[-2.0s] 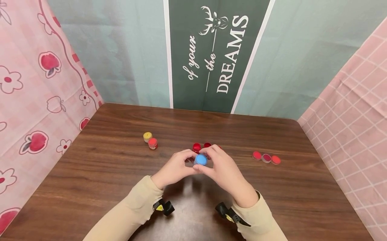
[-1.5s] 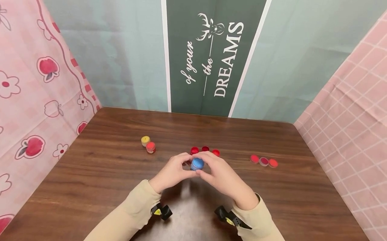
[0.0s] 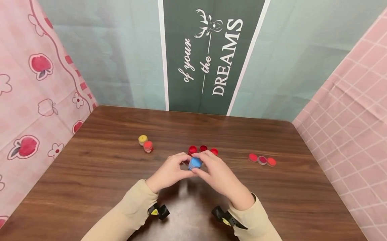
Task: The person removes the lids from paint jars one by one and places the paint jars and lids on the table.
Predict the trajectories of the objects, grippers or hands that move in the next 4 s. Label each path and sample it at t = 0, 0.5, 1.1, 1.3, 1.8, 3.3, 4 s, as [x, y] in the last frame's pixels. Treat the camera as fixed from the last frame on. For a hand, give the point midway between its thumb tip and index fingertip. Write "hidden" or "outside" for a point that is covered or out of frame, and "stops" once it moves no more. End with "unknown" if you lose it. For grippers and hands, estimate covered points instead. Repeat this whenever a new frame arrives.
blue paint jar: [193, 166] [194, 166] [195, 171] [196, 172] [194, 164] [190, 159] [190, 159]
blue jar lid: [196, 163] [196, 162] [199, 166] [204, 167] [220, 164] [250, 161] [250, 162]
left hand: [201, 171] [201, 171] [203, 173] [204, 174] [199, 166] [194, 161] [160, 145]
right hand: [195, 166] [195, 166] [200, 169] [205, 170] [221, 166] [255, 162] [256, 166]

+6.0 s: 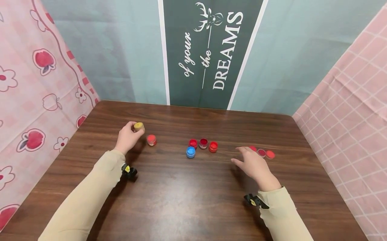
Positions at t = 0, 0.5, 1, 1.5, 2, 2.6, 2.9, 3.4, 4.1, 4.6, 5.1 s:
yellow paint jar: [138, 127] [162, 134] [195, 151] stops
left hand: [143, 128] [167, 136] [196, 155] stops
right hand: [239, 156] [217, 151] [193, 154] stops

